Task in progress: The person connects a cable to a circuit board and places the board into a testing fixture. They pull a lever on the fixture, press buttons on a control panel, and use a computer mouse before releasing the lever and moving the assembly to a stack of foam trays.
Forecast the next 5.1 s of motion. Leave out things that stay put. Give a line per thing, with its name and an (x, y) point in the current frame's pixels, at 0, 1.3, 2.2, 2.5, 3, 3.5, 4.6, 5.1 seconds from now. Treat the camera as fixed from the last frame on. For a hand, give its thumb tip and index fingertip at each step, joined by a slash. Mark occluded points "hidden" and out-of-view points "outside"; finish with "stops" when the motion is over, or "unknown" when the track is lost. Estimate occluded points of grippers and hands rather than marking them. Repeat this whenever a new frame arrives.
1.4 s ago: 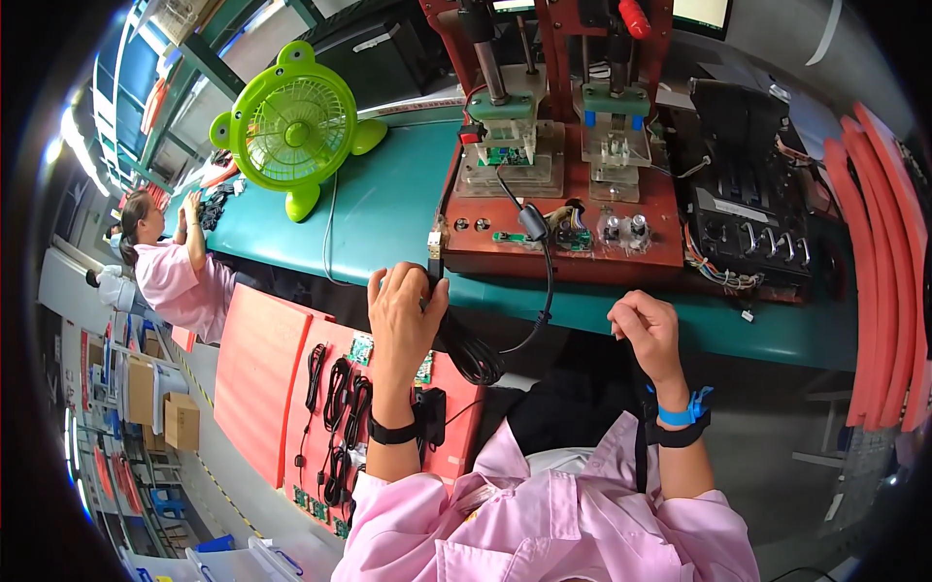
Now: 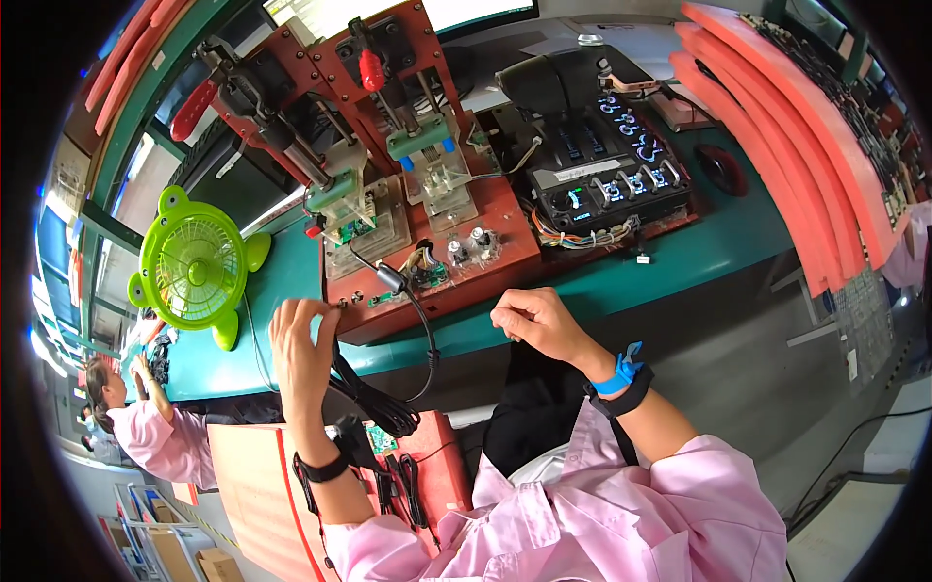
left hand: (327, 314)/(315, 315) (309, 349)/(313, 373) (303, 356)/(308, 379) (305, 342)/(314, 363) (327, 306)/(316, 308) (360, 279)/(346, 288) (345, 292)/(335, 297) (357, 299)/(351, 292)
right hand: (496, 316)/(504, 326) (615, 85)/(627, 66) (609, 88)/(620, 58) (624, 67)/(633, 48) (745, 84)/(741, 81) (482, 361)/(483, 354) (472, 347)/(476, 345) (471, 348)/(473, 345)

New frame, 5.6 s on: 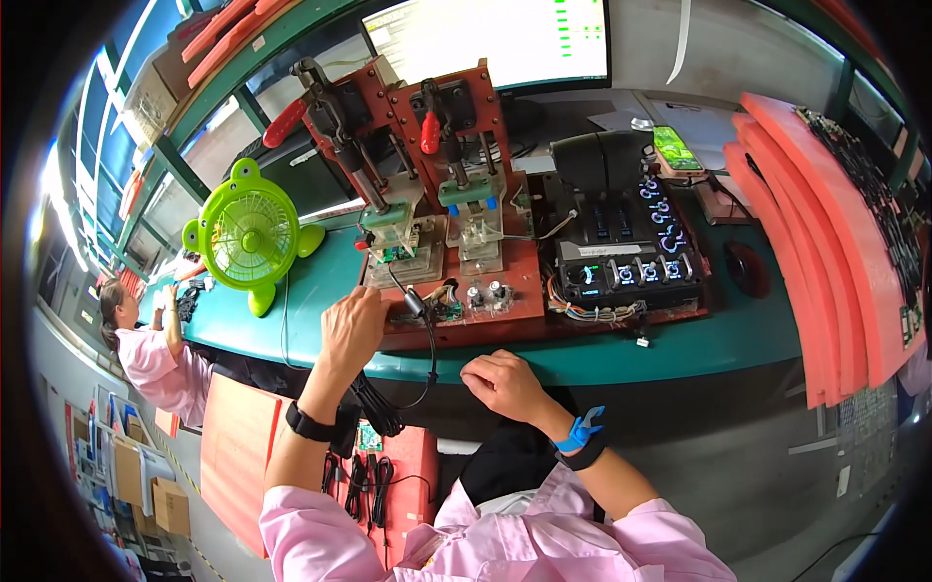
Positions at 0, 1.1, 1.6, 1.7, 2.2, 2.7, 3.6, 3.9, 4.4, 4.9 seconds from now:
left hand: (379, 310)/(374, 311) (399, 329)/(390, 312) (407, 336)/(395, 312) (409, 335)/(401, 310) (378, 331)/(393, 306) (378, 321)/(404, 290) (427, 303)/(424, 296) (425, 308)/(427, 291) (442, 314)/(439, 288) (433, 320)/(420, 292)
right hand: (469, 379)/(473, 377) (472, 380)/(476, 379) (464, 362)/(462, 347) (450, 362)/(447, 340) (432, 351)/(428, 305) (430, 341)/(423, 302) (456, 372)/(452, 361) (463, 382)/(456, 368) (472, 363)/(463, 340) (477, 350)/(461, 307)

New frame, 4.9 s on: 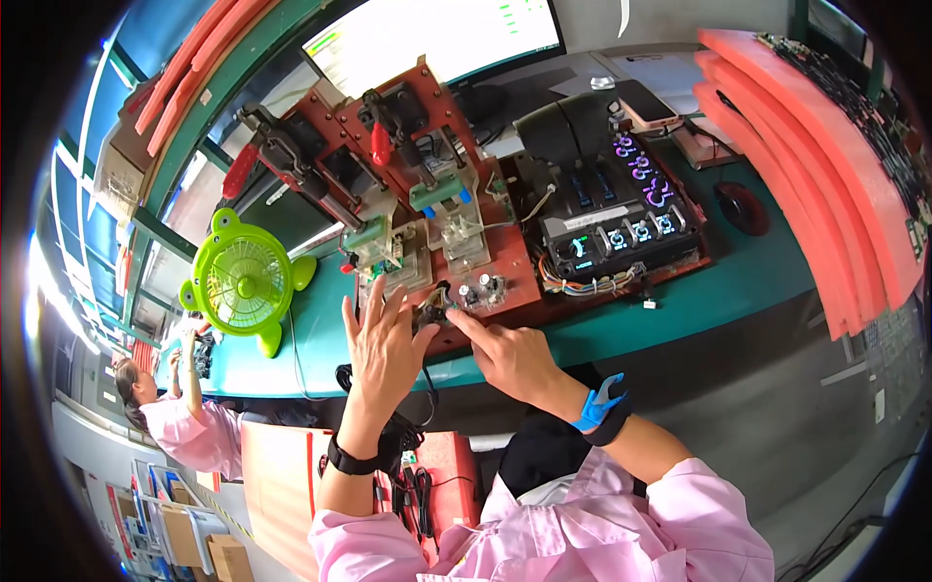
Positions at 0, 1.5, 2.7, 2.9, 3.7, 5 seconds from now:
left hand: (431, 330)/(412, 305) (497, 325)/(494, 269) (556, 349)/(533, 366) (558, 349)/(535, 367) unknown
right hand: (483, 350)/(456, 312) (508, 352)/(504, 346) (561, 245)/(572, 234) (579, 249)/(590, 243) (595, 245)/(609, 239) (654, 239)/(652, 231)

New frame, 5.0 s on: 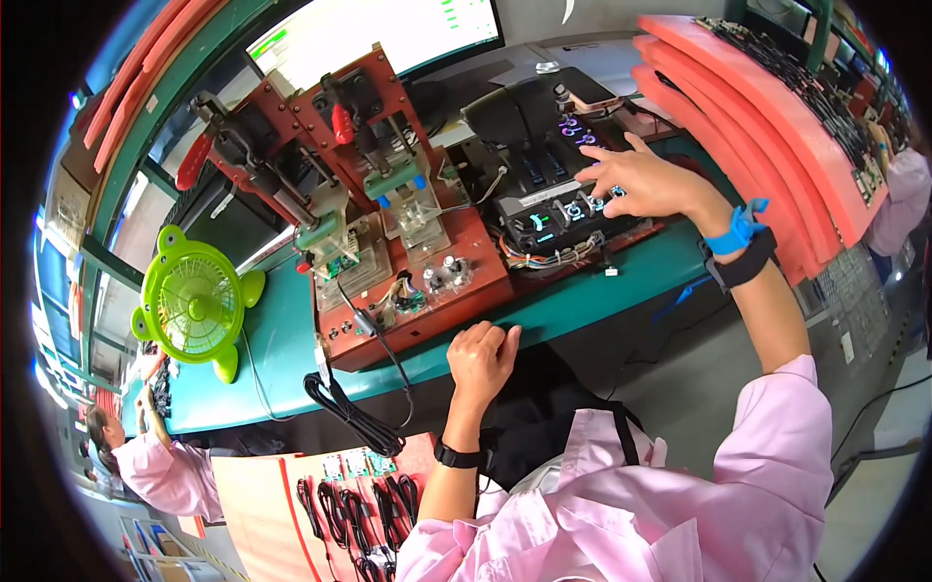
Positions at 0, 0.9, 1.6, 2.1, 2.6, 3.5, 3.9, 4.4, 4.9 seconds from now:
left hand: (516, 328)/(496, 350) (500, 398)/(479, 393) (442, 320)/(429, 261) (468, 307)/(452, 257) (454, 276)/(436, 256) (377, 257)/(378, 229) (178, 116)/(199, 143) (155, 114)/(194, 155) (196, 92)/(206, 153)
right hand: (609, 207)/(606, 199) (613, 236)/(619, 240) (566, 278)/(577, 284) (565, 280)/(577, 287) (566, 282)/(576, 287) (564, 280)/(575, 284) (569, 279)/(580, 286) (585, 241)/(593, 244) (580, 208)/(567, 186)

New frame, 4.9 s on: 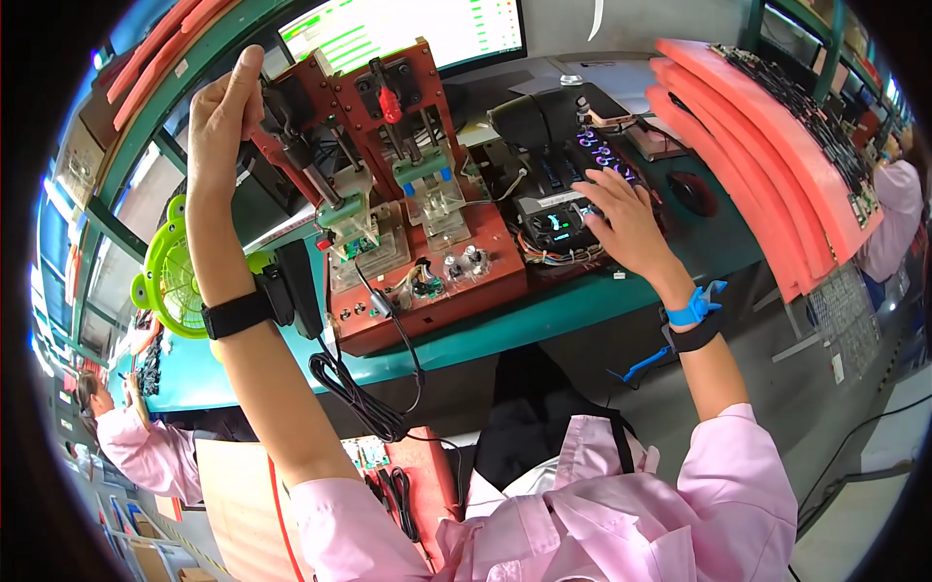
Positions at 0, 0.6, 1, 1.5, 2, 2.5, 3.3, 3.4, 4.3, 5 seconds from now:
left hand: (252, 52)/(248, 116) (207, 95)/(238, 131) (206, 99)/(236, 137) (225, 84)/(240, 134) (231, 79)/(242, 131) (234, 76)/(245, 129) (222, 68)/(247, 116) (224, 68)/(247, 117) (236, 69)/(263, 108) (233, 70)/(260, 112)
right hand: (593, 214)/(583, 193) (546, 229)/(549, 223) (544, 222)/(546, 222) (556, 217)/(565, 211) (602, 204)/(603, 196) (619, 195)/(623, 178) (627, 204)/(616, 185) (624, 213)/(612, 193) (596, 186)/(593, 178) (624, 203)/(622, 189)

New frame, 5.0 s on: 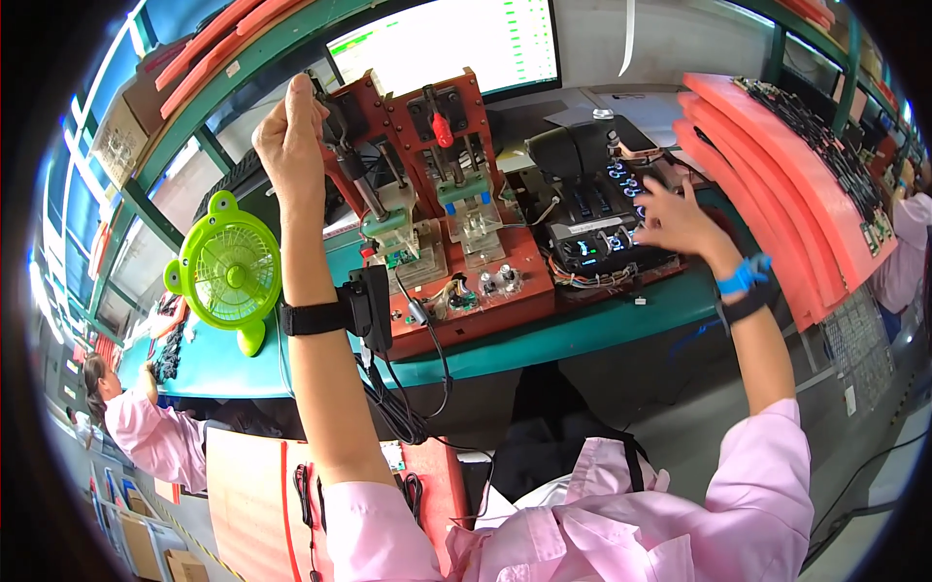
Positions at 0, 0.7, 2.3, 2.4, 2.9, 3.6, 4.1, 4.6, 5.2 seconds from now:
left hand: (299, 78)/(321, 120) (308, 76)/(315, 129) (292, 97)/(316, 137) (290, 98)/(312, 144) (286, 99)/(311, 131) (290, 92)/(310, 136) (292, 95)/(308, 138) (288, 104)/(307, 144) (296, 106)/(308, 147)
right hand: (649, 233)/(647, 220) (648, 248)/(639, 233) (556, 322)/(568, 324) (556, 322)/(567, 324) (576, 313)/(584, 315) (633, 192)/(628, 188) (629, 182)/(627, 181) (621, 174)/(619, 170) (521, 149)/(536, 135)

